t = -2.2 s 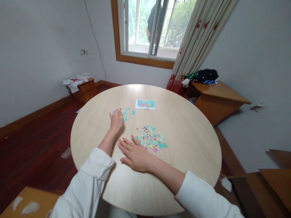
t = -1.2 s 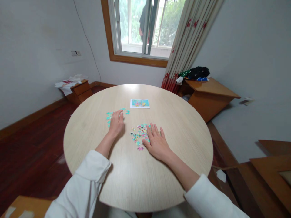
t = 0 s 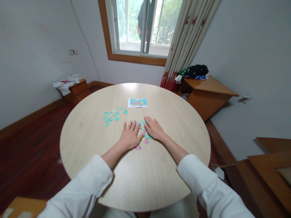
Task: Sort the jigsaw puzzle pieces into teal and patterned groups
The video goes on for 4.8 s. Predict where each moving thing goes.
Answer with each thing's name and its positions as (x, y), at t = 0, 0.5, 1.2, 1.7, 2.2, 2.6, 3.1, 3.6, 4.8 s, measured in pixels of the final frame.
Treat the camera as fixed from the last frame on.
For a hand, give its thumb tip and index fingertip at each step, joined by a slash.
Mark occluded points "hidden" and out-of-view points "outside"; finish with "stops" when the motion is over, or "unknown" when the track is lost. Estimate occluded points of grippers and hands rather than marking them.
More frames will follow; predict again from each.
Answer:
left hand: (144, 133)/(140, 124) (133, 122)/(134, 122) (135, 131)/(134, 130) (133, 127)/(132, 128) (111, 116)/(111, 117) (108, 120)/(104, 121) (121, 120)/(121, 117) (126, 117)/(125, 112) (125, 113)/(120, 111)

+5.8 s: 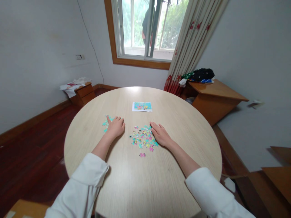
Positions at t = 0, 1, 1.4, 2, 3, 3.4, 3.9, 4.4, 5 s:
multicolored patterned puzzle pieces: (144, 137) (144, 137) (144, 137) (144, 137) (144, 137) (143, 136) (149, 135) stops
left hand: (124, 123)/(125, 122) (114, 122)/(116, 118) (117, 124)/(120, 120) (122, 124)/(123, 124) (133, 128)/(135, 128) (133, 129)/(137, 131) (132, 128)/(134, 129) (132, 128)/(134, 129) (133, 130)/(135, 131)
right hand: (152, 129)/(149, 123) (152, 129)/(149, 123) (152, 129)/(148, 123) (163, 122)/(162, 120) (154, 130)/(150, 129) (145, 137)/(143, 129) (141, 141)/(136, 134) (141, 140)/(137, 133) (152, 131)/(150, 125)

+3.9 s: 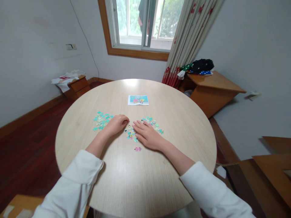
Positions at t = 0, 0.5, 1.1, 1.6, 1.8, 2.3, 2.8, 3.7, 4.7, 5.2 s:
left hand: (127, 122)/(129, 123) (127, 122)/(129, 123) (128, 123)/(130, 125) (129, 124)/(132, 125) (128, 123)/(132, 123) (128, 122)/(133, 123) (129, 122)/(133, 122) (128, 122)/(133, 122) (132, 115)/(135, 112) (126, 112)/(129, 113)
right hand: (136, 135)/(130, 127) (136, 134)/(132, 127) (148, 124)/(145, 118) (152, 120)/(151, 113) (153, 120)/(154, 113) (142, 126)/(143, 116) (135, 135)/(137, 119) (144, 125)/(145, 113) (137, 131)/(139, 120) (136, 131)/(138, 119)

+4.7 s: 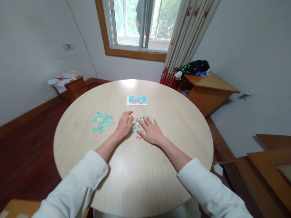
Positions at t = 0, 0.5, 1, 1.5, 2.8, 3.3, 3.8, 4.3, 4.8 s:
teal puzzle pieces: (102, 122) (102, 122) (102, 122) (102, 122) (102, 122) (102, 119) (105, 119) (109, 118) (112, 119)
multicolored patterned puzzle pieces: (143, 125) (145, 124) (148, 124) (143, 124) (148, 123) (152, 123) (153, 123) (153, 123) (151, 122)
left hand: (131, 115)/(134, 112) (125, 112)/(128, 113) (125, 112)/(128, 113) (127, 115)/(130, 116) (126, 118)/(130, 117) (111, 114)/(101, 111) (119, 116)/(112, 111) (112, 115)/(105, 113) (115, 112)/(114, 107)
right hand: (137, 130)/(138, 120) (136, 131)/(137, 119) (134, 133)/(128, 126) (149, 121)/(146, 114) (140, 125)/(140, 116) (135, 130)/(134, 122) (131, 135)/(129, 125) (133, 133)/(131, 124) (142, 123)/(142, 115)

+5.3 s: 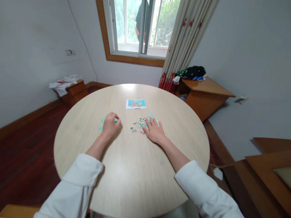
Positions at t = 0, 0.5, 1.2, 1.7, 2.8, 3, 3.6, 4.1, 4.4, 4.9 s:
black and white patterned puzzle piece: (132, 128) (132, 128) (132, 128) hidden (129, 128) (129, 128) (130, 128) (129, 121) (128, 123) (127, 125)
left hand: (118, 119)/(118, 121) (119, 121)/(118, 123) (120, 120)/(119, 122) (132, 130)/(135, 131) (130, 128)/(132, 128) (129, 129)/(131, 128) (129, 129)/(129, 128) (130, 121)/(129, 120) (129, 121)/(126, 121) (129, 123)/(126, 124)
right hand: (142, 126)/(146, 118) (162, 119)/(165, 116) unknown

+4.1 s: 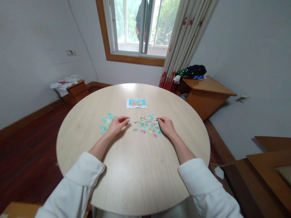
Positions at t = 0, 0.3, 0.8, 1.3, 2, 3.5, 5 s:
black and white patterned puzzle piece: (129, 120) (129, 122) (128, 123) (134, 133) (142, 141) stops
left hand: (131, 120)/(130, 119) (130, 120)/(127, 120) (130, 122)/(126, 123) (136, 132)/(132, 132) (143, 139)/(142, 140) (132, 129)/(136, 130) (130, 128)/(131, 127)
right hand: (159, 120)/(155, 119) (159, 120)/(155, 120) (159, 120)/(155, 120) (160, 122)/(159, 121) (158, 123)/(157, 124) (157, 123)/(158, 123) (161, 116)/(161, 117)

